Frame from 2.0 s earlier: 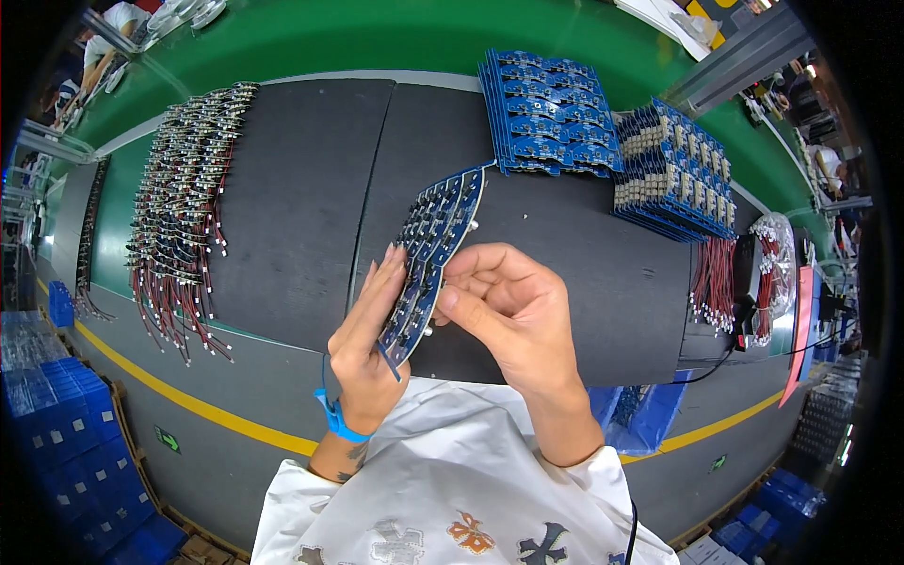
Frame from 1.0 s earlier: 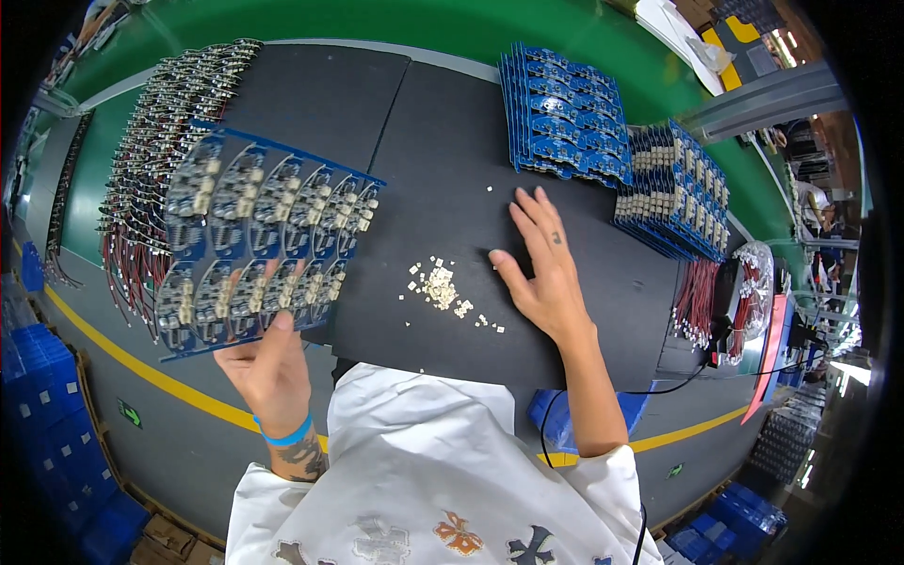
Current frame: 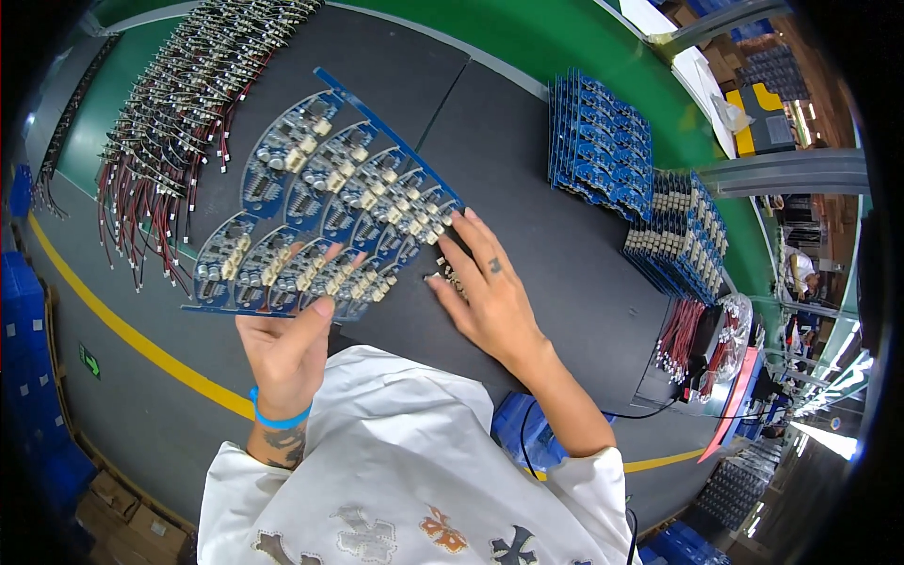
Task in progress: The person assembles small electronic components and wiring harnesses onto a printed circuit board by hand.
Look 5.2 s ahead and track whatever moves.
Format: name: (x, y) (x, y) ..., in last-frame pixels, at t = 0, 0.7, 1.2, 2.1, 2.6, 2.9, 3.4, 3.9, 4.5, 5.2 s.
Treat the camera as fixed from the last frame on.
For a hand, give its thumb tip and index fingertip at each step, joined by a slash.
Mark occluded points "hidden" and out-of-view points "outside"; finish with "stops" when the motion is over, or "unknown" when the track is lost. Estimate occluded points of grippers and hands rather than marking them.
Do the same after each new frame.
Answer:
blue circuit board panel: (332, 212) (384, 292) (382, 310) (404, 311) (402, 312) (396, 312) (406, 306) (400, 311) (413, 305) (420, 306)
left hand: (320, 307)/(285, 235) (389, 335)/(372, 285) (384, 349)/(358, 303) (406, 335)/(395, 321) (400, 333)/(388, 333) (398, 332)/(390, 324) (399, 328)/(377, 311) (400, 326)/(398, 315) (400, 325)/(397, 303) (404, 326)/(403, 306)
right hand: (432, 291)/(449, 239) (482, 274)/(498, 247) (480, 280)/(484, 262) (482, 265)/(497, 242) (482, 264)/(502, 241) (473, 265)/(491, 236) (485, 263)/(502, 240) (475, 273)/(494, 237) (480, 271)/(502, 237) (481, 265)/(505, 231)

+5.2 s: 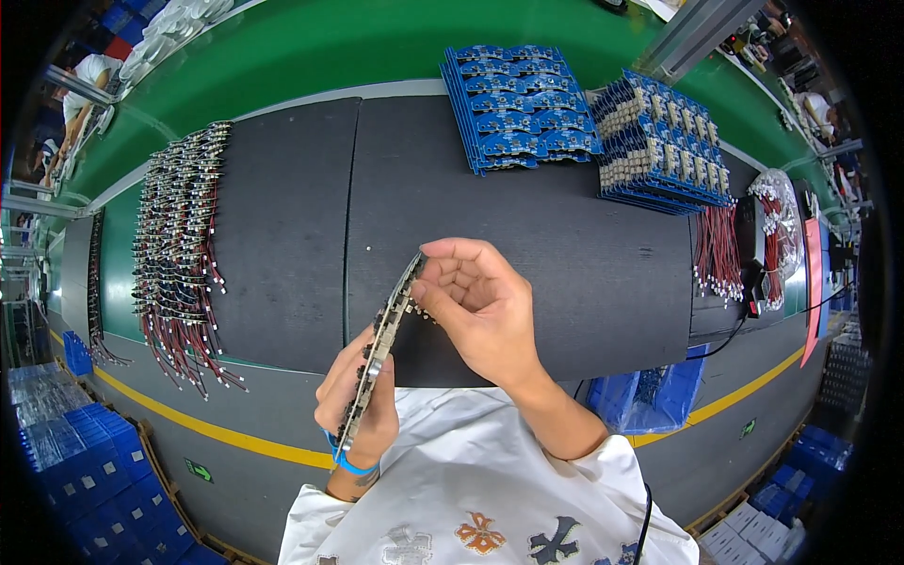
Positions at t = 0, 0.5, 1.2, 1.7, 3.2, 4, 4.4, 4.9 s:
blue circuit board panel: (379, 346) (388, 345) (387, 343) (390, 340) (397, 327) (346, 298) (415, 248) (475, 304)
left hand: (385, 364)/(364, 351) (388, 362)/(378, 338) (385, 361)/(378, 336) (389, 348)/(380, 339) (381, 339)/(385, 318) (341, 329)/(326, 312) (372, 288)/(411, 244) (424, 332)/(426, 260)
right hand: (418, 290)/(426, 250) (419, 300)/(426, 255) (418, 295)/(425, 253) (423, 303)/(431, 255) (436, 297)/(439, 257) (453, 289)/(453, 277) (503, 303)/(515, 294) (538, 328)/(539, 291)

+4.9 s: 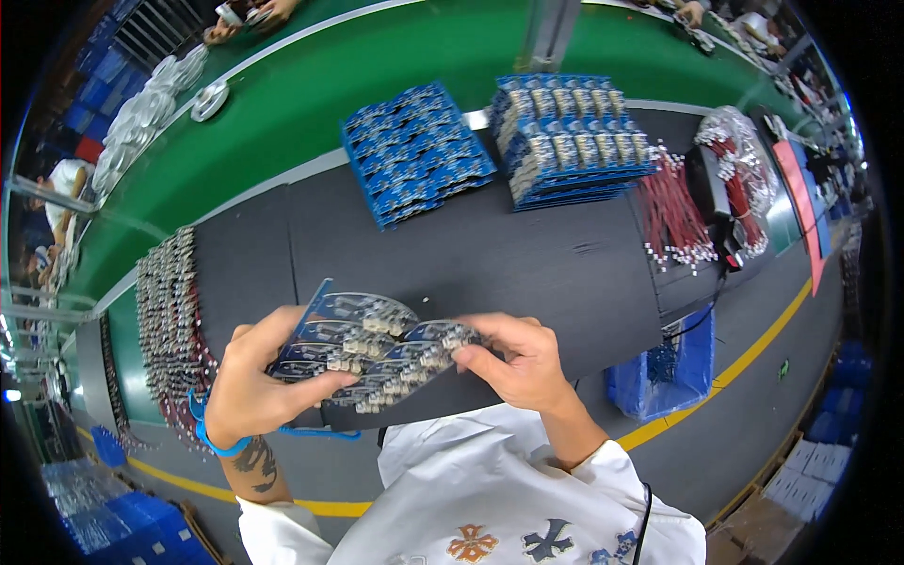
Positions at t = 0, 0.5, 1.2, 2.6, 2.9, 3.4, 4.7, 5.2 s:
blue circuit board panel: (370, 353) (590, 131) (581, 122) (575, 117) stops
blue circuit board panel: (417, 148) (417, 148) (417, 148) (413, 123) (338, 367) (359, 395) (284, 387) (348, 377)
left hand: (348, 381)/(335, 323) (387, 341)/(348, 290) (432, 369)/(400, 308) (425, 381)/(393, 319) (369, 424)/(347, 372) (402, 441)/(367, 410) (328, 405)/(292, 386) (362, 408)/(348, 390)
right hand: (457, 359)/(448, 325) (677, 155)/(662, 152) (657, 142)/(670, 150) (505, 177)/(529, 139) (422, 444)/(411, 438) (422, 403)/(429, 401) (376, 379)/(380, 374) (347, 398)/(350, 387)

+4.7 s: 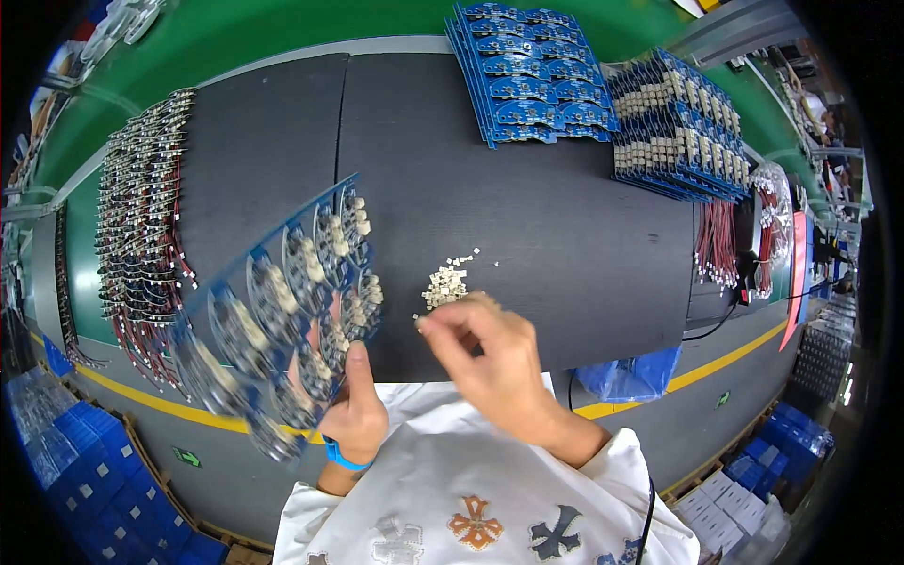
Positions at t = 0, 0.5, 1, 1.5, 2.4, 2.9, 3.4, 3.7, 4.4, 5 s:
blue circuit board panel: (290, 318) (384, 316) (360, 287) (318, 287) (431, 311) (412, 307) (322, 266) (381, 307) (310, 282) (346, 301)
left hand: (356, 350)/(309, 321) (390, 355)/(380, 332) (392, 338)/(362, 307) (368, 330)/(320, 297) (435, 361)/(368, 297) (430, 358)/(397, 305) (349, 319)/(308, 288) (386, 334)/(360, 311) (322, 322)/(287, 305) (378, 337)/(328, 306)
right hand: (433, 328)/(440, 322) (403, 353)/(409, 339) (421, 337)/(425, 320) (444, 316)/(447, 306) (417, 389)/(421, 375) (411, 388)/(410, 373) (459, 299)/(463, 287) (370, 405)/(373, 387) (426, 334)/(427, 327) (438, 277)/(438, 279)

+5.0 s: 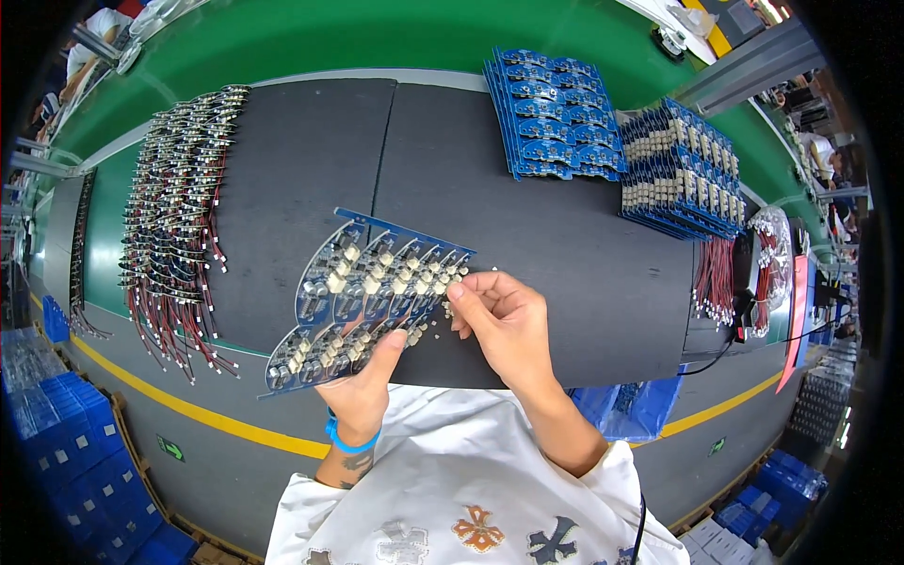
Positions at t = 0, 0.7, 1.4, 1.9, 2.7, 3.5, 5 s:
blue circuit board panel: (370, 301) (363, 331) (380, 334) (404, 337) (420, 327) (422, 328) (389, 284)
left hand: (398, 334)/(355, 301) (376, 339)/(341, 326) (392, 330)/(367, 324) (411, 338)/(394, 331) (413, 327)/(394, 318) (409, 328)/(388, 316) (436, 364)/(379, 284)
right hand: (456, 287)/(454, 291) (472, 297)/(470, 300) (445, 297)/(447, 301) (450, 295)/(445, 290) (453, 295)/(442, 296) (458, 304)/(448, 302) (471, 336)/(482, 320)

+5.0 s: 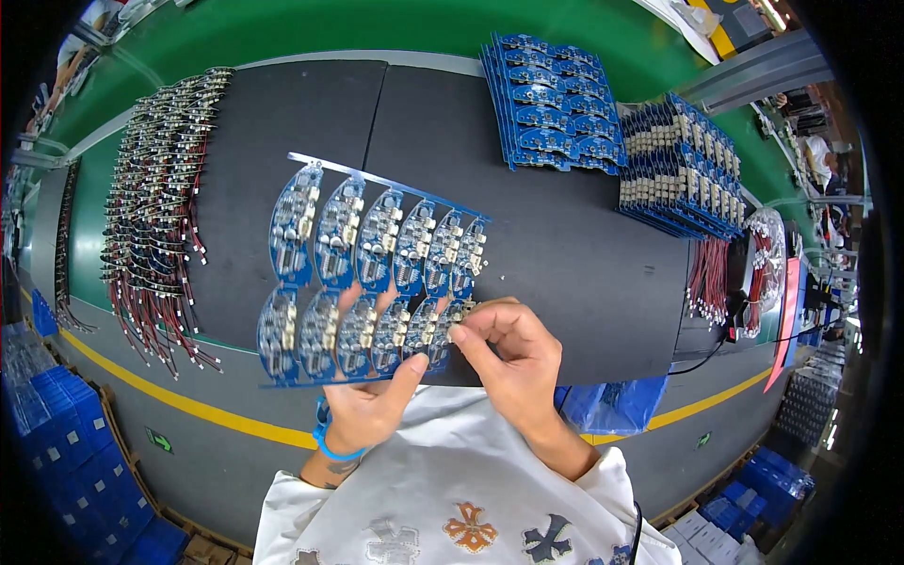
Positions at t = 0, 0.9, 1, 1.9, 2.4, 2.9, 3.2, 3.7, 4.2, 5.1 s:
blue circuit board panel: (374, 280) (417, 314) (411, 309) (419, 310) (428, 314) (421, 310) (426, 309) (422, 308) (420, 300) (429, 298)
left hand: (424, 364)/(363, 280) (422, 357)/(405, 329) (430, 354)/(414, 327) (423, 345)/(401, 320) (424, 347)/(411, 315) (423, 344)/(406, 317) (418, 345)/(404, 317) (414, 345)/(409, 314) (416, 342)/(405, 312) (417, 341)/(412, 299)
right hand: (460, 334)/(472, 318) (460, 311)/(472, 293) (462, 312)/(476, 291) (448, 315)/(456, 291) (432, 336)/(440, 303) (436, 332)/(442, 305) (435, 327)/(446, 295) (426, 346)/(435, 312) (431, 336)/(440, 302) (435, 345)/(447, 304)

